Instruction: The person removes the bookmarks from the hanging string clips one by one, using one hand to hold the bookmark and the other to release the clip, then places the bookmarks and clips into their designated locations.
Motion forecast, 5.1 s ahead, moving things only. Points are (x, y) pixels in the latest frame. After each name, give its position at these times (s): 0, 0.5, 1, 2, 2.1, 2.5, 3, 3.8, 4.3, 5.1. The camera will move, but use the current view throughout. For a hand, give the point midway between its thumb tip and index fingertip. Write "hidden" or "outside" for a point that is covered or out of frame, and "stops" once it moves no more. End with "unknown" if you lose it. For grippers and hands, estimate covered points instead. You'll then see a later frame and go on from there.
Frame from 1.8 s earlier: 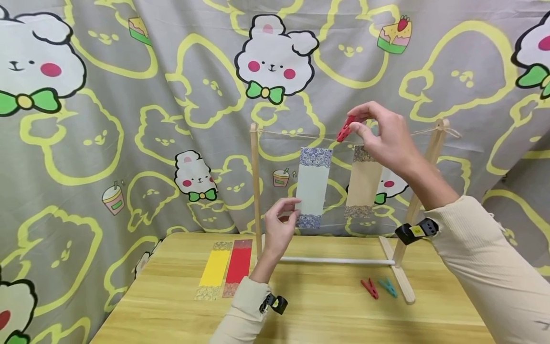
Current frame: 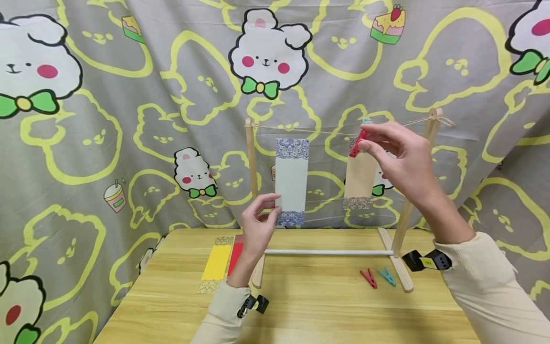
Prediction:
pale blue bookmark: (291, 183) (286, 186) (280, 188) (259, 201) (258, 202) (248, 205) (238, 211) (223, 212) (218, 216) (210, 220)
red clothespin: (358, 144) (365, 151) (371, 159) (382, 182) (383, 183) (385, 193) (382, 203) (380, 213) (377, 218) (378, 222)
left hand: (280, 203) (275, 206) (270, 208) (247, 222) (247, 223) (237, 227) (227, 233) (211, 232) (206, 233) (198, 238)
right hand: (365, 137) (372, 146) (382, 155) (394, 178) (396, 181) (399, 190) (395, 199) (393, 211) (391, 216) (389, 219)

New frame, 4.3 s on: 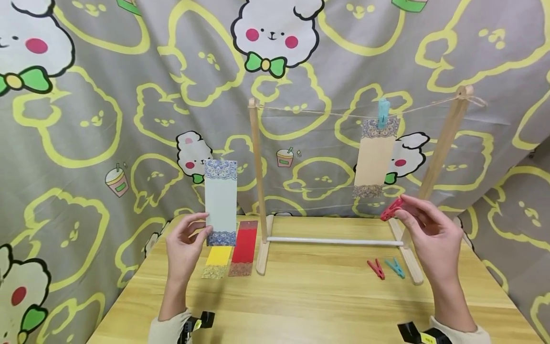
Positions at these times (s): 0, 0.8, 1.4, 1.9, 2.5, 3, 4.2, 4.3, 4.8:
pale blue bookmark: (221, 204) (213, 208) (202, 211) (200, 215) (201, 220) (201, 225) (197, 236) (197, 237) (197, 241)
red clothespin: (391, 210) (391, 215) (388, 219) (382, 222) (378, 225) (376, 230) (368, 238) (367, 239) (362, 246)
left hand: (208, 222) (201, 226) (190, 228) (187, 231) (187, 235) (186, 239) (183, 248) stops
right hand: (406, 208) (404, 211) (400, 214) (393, 217) (386, 220) (382, 223) (371, 231) (369, 232) (363, 238)

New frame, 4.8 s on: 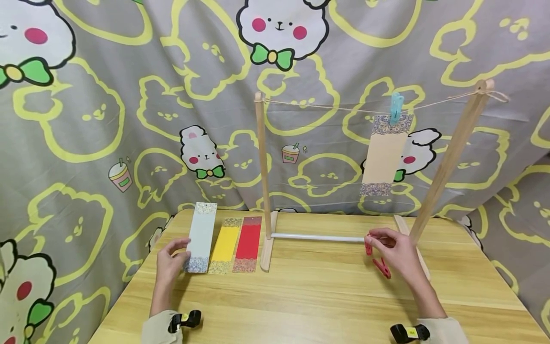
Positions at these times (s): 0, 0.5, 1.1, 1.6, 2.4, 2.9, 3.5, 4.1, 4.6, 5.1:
red clothespin: (369, 246) (365, 250) (363, 254) (362, 255) (360, 261) stops
left hand: (186, 248) (185, 251) (186, 253) (187, 254) (188, 254) (189, 255) (192, 257) (194, 256) (193, 246) (198, 239)
right hand: (370, 237) (366, 241) (364, 244) (362, 247) (358, 252) (356, 255) (354, 257) (355, 256) (364, 243) (376, 236)

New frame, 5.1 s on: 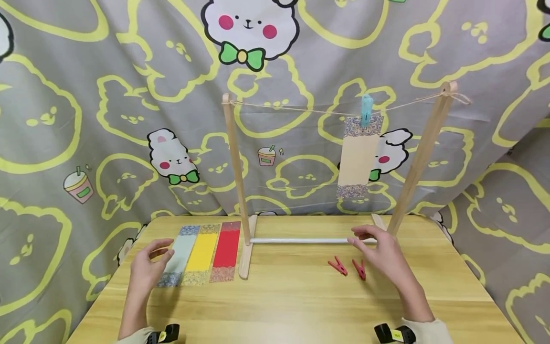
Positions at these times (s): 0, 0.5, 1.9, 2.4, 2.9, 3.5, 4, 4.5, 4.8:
left hand: (171, 249) (189, 240) (260, 214) (287, 206) (313, 201) (332, 194) (339, 188) (344, 182) (347, 181)
right hand: (353, 237) (357, 225) (385, 203) (389, 182) (394, 161) (387, 137) (378, 119) (372, 105) (372, 99)

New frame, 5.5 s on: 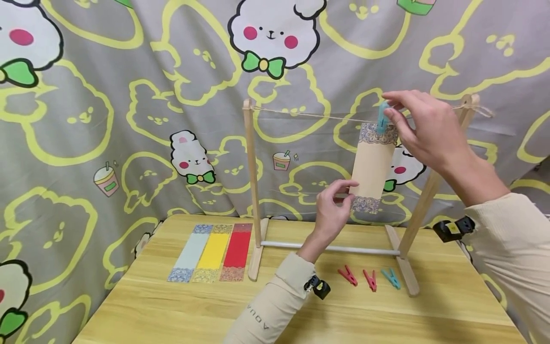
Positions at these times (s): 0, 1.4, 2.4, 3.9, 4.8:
beige bookmark: (373, 169) (362, 170) (341, 169) (309, 178) (280, 193)
light blue clothespin: (383, 118) (391, 108) (399, 104) (423, 147) (435, 186)
left hand: (357, 190) (344, 191) (325, 192) (296, 203) (270, 218)
right hand: (388, 102) (397, 90) (406, 91) (439, 139) (456, 180)

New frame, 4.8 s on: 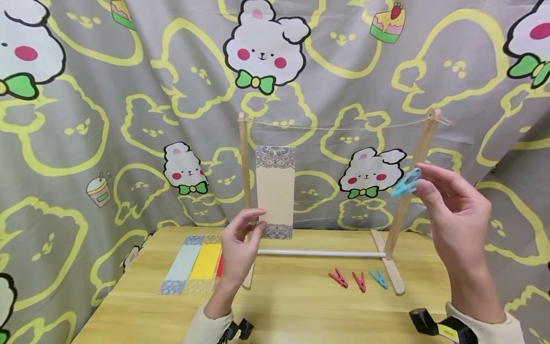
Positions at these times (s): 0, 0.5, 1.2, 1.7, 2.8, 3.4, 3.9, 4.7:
beige bookmark: (275, 194) (257, 196) (228, 200) (209, 197) (161, 197) (153, 204) (157, 209) (156, 218)
light blue clothespin: (407, 183) (411, 203) (401, 218) (389, 220) (357, 226) (346, 229) (337, 232) (331, 237)
left hand: (265, 219) (249, 222) (219, 227) (199, 225) (151, 222) (141, 225) (142, 230) (142, 235)
right hand: (422, 178) (430, 196) (418, 215) (404, 216) (368, 223) (353, 226) (343, 230) (335, 233)

